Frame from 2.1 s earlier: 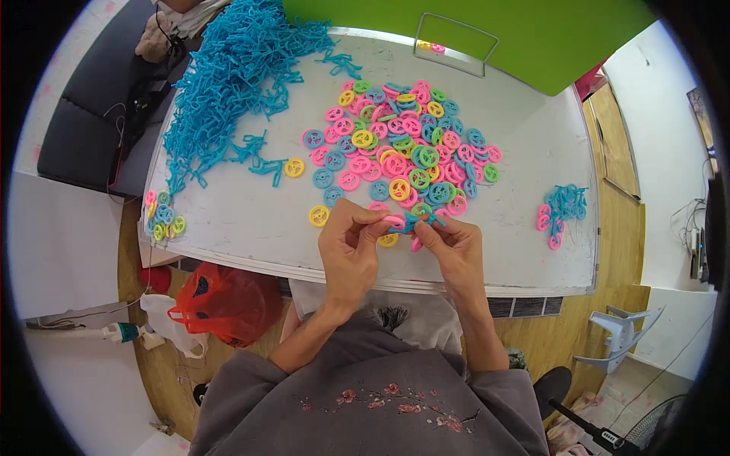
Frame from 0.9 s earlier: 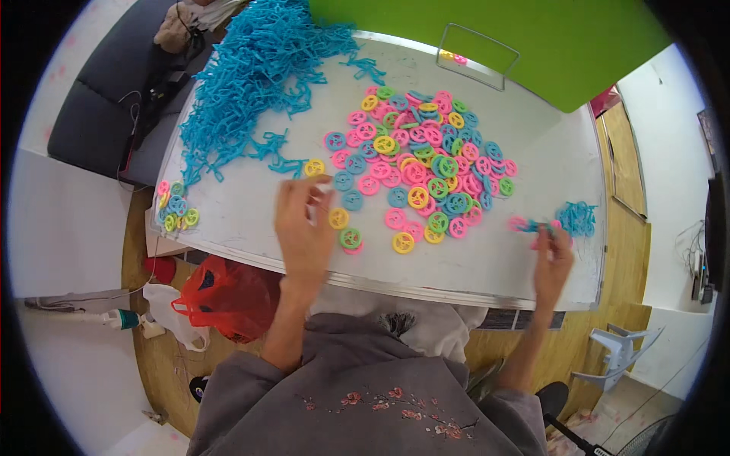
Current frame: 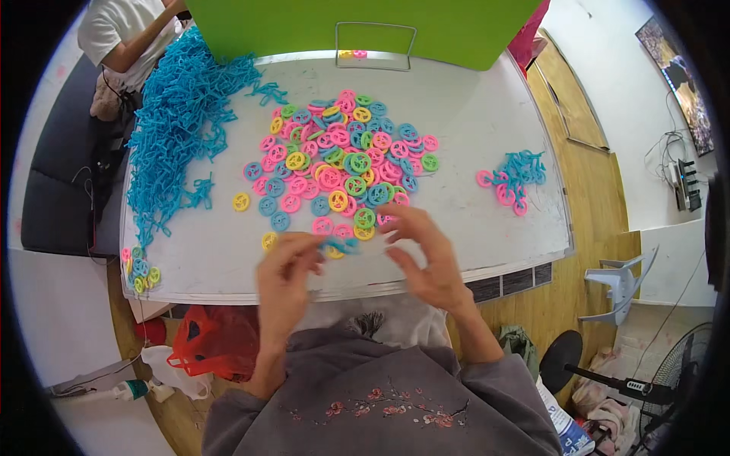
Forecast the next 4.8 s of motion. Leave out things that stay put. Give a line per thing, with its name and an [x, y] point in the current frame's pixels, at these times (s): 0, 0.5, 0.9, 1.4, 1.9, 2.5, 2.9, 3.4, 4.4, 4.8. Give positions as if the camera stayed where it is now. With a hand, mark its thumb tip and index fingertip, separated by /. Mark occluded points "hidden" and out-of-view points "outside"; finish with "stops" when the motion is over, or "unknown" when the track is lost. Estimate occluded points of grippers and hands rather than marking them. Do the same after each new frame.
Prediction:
blue toy bicycle frame: [340, 244] [425, 239] [438, 223] [413, 227] [401, 227] [396, 223] [392, 222] [387, 218] [379, 225] [374, 238]
pink toy wheel: [343, 233] [377, 212] [402, 197] [387, 229] [377, 227] [373, 225] [368, 226] [369, 237] [354, 233] [352, 234]
left hand: [308, 253]/[317, 238] [390, 225]/[391, 211] [399, 204]/[396, 192] [383, 228]/[383, 218] [374, 227]/[367, 224] [368, 226]/[361, 223] [366, 227]/[361, 226] [365, 237]/[360, 235] [349, 233]/[346, 220] [344, 231]/[347, 217]
right hand: [401, 249]/[395, 212] [419, 249]/[421, 224] [435, 228]/[442, 205] [404, 238]/[405, 220] [391, 231]/[388, 236] [390, 226]/[380, 234] [388, 226]/[376, 231] [383, 224]/[369, 229] [370, 231]/[367, 220] [369, 246]/[370, 224]

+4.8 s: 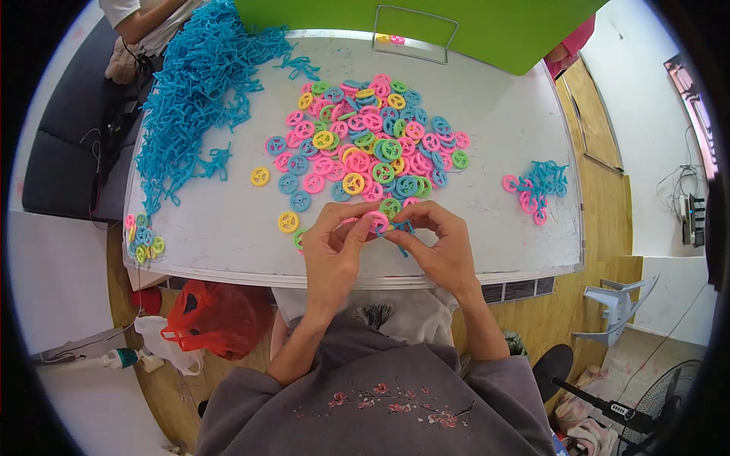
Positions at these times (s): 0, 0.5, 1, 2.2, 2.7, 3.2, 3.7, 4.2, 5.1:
blue toy bicycle frame: [400, 230] [396, 229] [392, 232] [390, 230] [386, 243] [389, 231] [392, 224] [405, 240] [390, 226]
pink toy wheel: [375, 222] [373, 222] [376, 224] [375, 215] [371, 215] [371, 211] [371, 218] [407, 233] hidden
pink toy wheel: [344, 212] [344, 212] [344, 212] [344, 212] [344, 212] [344, 212] [344, 212] [344, 212] [361, 220]
left hand: [369, 219]/[374, 204] [367, 217]/[370, 205] [368, 221]/[371, 209] [365, 213]/[369, 202] [363, 211]/[368, 203] [361, 209]/[362, 202] [373, 222]/[374, 211] [377, 230]/[379, 224] [358, 216]/[359, 212]
right hand: [392, 237]/[395, 214] [390, 236]/[396, 214] [390, 234]/[394, 217] [387, 229]/[392, 218] [384, 224]/[384, 222] [382, 222]/[387, 212] [395, 232]/[393, 210] [406, 245]/[408, 223] [402, 233]/[394, 216]

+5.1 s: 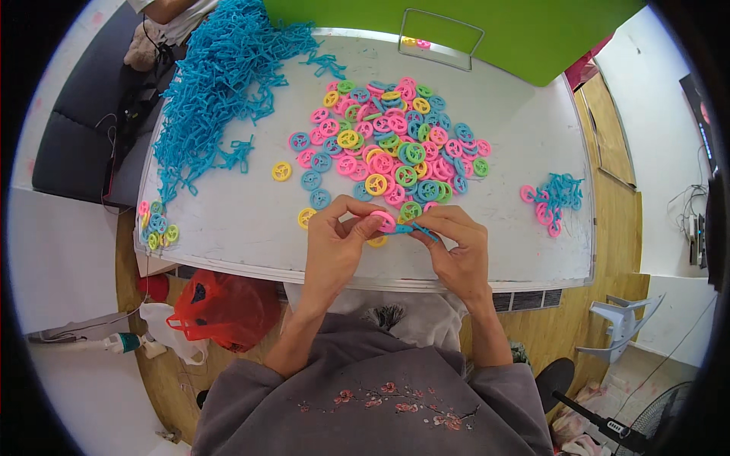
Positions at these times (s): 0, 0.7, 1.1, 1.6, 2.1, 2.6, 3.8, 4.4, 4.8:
blue toy bicycle frame: [412, 229] [410, 224] [415, 218] [414, 227] [537, 209] [551, 199] [551, 199] [551, 199] hidden
pink toy wheel: [383, 221] [387, 223] [392, 219] [382, 225] [518, 208] [533, 198] stops
blue toy bicycle frame: hidden hidden hidden [226, 160] [226, 160] [229, 171] [427, 236] [419, 238] [418, 240]
left hand: [381, 217]/[381, 213] [380, 218]/[379, 215] [384, 217]/[383, 214] [384, 229]/[383, 215] [274, 193]/[262, 173] [244, 174]/[236, 171] [377, 234]/[383, 215] [388, 236]/[390, 227] [388, 237]/[387, 229]
right hand: [422, 236]/[415, 219] [411, 228]/[411, 218] [412, 226]/[411, 213] [416, 235]/[416, 219] [539, 216]/[541, 212] [552, 211]/[568, 202] [426, 242]/[424, 226] [412, 244]/[411, 228] [410, 244]/[408, 229]

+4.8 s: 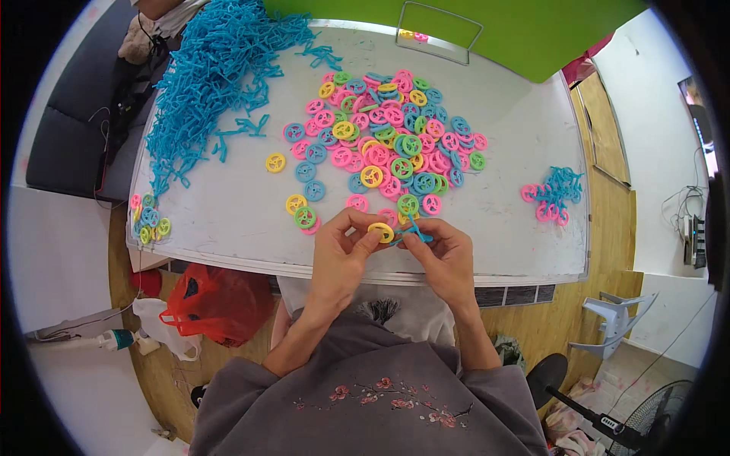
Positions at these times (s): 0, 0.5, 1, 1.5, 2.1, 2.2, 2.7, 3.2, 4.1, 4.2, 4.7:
blue toy bicycle frame: [413, 233] [407, 230] [409, 229] [404, 235] [404, 233] [404, 232] [412, 234] [409, 272] [408, 225] [405, 226] [411, 219]
yellow toy wheel: [380, 233] [384, 228] [389, 226] [386, 231] [388, 227] [389, 225] [393, 225] [410, 262] [409, 248] [409, 246] [409, 239]
yellow toy wheel: [275, 162] [275, 162] [275, 162] [275, 162] [275, 162] [275, 162] [275, 162] [275, 162] [373, 221] [370, 221] [385, 220]
left hand: [383, 230]/[381, 222] [379, 227]/[384, 210] [380, 226]/[387, 205] [378, 227]/[381, 221] [378, 223]/[381, 217] [377, 223]/[382, 217] [387, 229]/[392, 215] [361, 228]/[360, 213] [371, 220]/[370, 213] [372, 220]/[370, 213] [376, 220]/[382, 206]
right hand: [405, 237]/[402, 222] [397, 239]/[403, 220] [402, 233]/[405, 223] [402, 237]/[408, 226] [400, 235]/[405, 221] [400, 233]/[405, 219] [411, 239]/[410, 223] [415, 271]/[421, 255] [409, 227]/[413, 216] [407, 229]/[409, 217] [411, 220]/[405, 214]

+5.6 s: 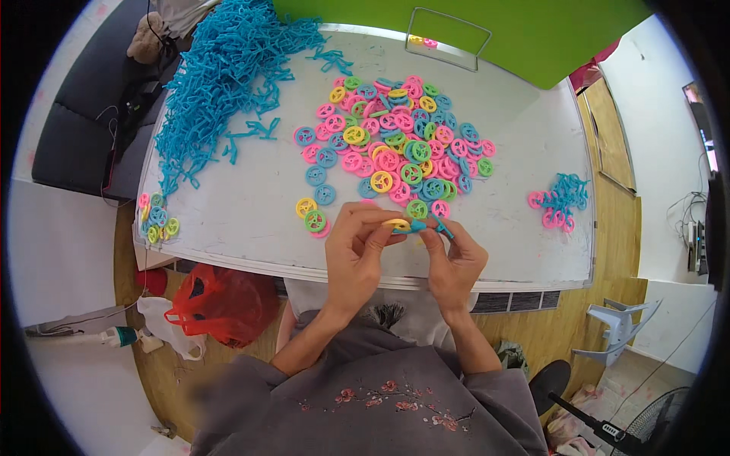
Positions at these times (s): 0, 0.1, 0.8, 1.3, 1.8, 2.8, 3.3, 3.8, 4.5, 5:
blue toy bicycle frame: [425, 227] [424, 227] [532, 212] stops
yellow toy wheel: [396, 225] [394, 225] [514, 213] stops
blue toy bicycle frame: [230, 148] [230, 148] [230, 148] [218, 162] [413, 225] [405, 232] [397, 240] [398, 243] stops
green toy wheel: [315, 221] [315, 221] [315, 221] [315, 221] [315, 221] [336, 216] [373, 230] [376, 232] [385, 232] [385, 234]
left hand: [395, 227]/[397, 211] [397, 232]/[399, 215] [248, 173]/[238, 156] [224, 187]/[218, 179] [395, 245]/[396, 235] [337, 215]/[327, 207] [371, 224]/[363, 221] [375, 223]/[366, 224] [378, 227]/[376, 226] [370, 229]/[372, 231]
right hand: [422, 230]/[427, 217] [421, 230]/[428, 215] [533, 215]/[537, 210] [508, 211]/[515, 198] [411, 233]/[412, 200] [415, 236]/[412, 228] [418, 243]/[406, 240] [417, 246]/[404, 240] [405, 238]/[403, 228] [401, 233]/[403, 225]

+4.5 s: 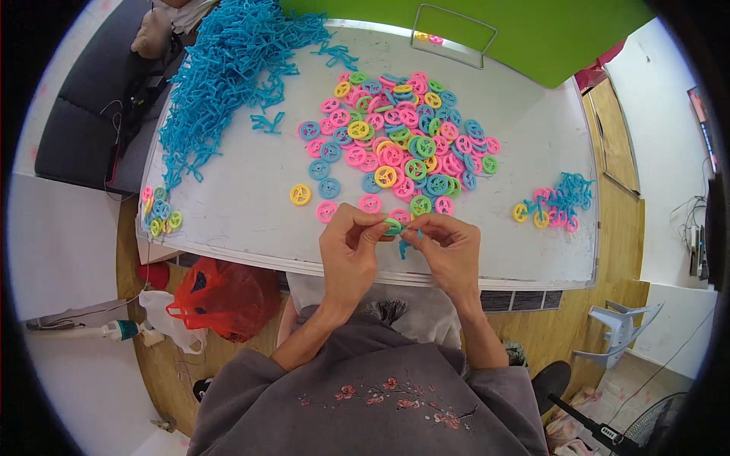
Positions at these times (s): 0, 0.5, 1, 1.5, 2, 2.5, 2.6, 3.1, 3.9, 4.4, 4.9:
blue toy bicycle frame: [404, 239] [402, 243] [403, 242] [403, 236] [407, 228] [442, 253] [455, 233] [462, 218] [449, 214] [441, 212] [437, 218]
green toy wheel: [390, 227] [390, 229] [390, 226] [389, 217] [388, 221] [439, 241] [458, 227] [452, 230] [443, 235] [440, 236] [437, 237]
green toy wheel: [415, 169] [415, 169] [415, 169] [415, 169] [415, 169] [415, 169] [415, 169] [428, 211] [423, 217] [411, 215] [408, 220]
left hand: [382, 222]/[380, 221] [375, 224]/[377, 226] [371, 222]/[379, 222] [370, 217]/[372, 218] [384, 222]/[377, 210] [418, 214]/[417, 200] [410, 180]/[406, 165] [420, 206]/[419, 199] [409, 212]/[413, 206] [401, 211]/[405, 203] [398, 214]/[404, 212]
right hand: [409, 234]/[408, 224] [405, 229]/[407, 221] [407, 227]/[405, 216] [410, 216]/[407, 209] [414, 226]/[412, 216] [444, 253]/[442, 233] [452, 245]/[453, 226] [459, 222]/[462, 209] [444, 219]/[441, 207] [445, 217]/[445, 204] [435, 224]/[436, 211]

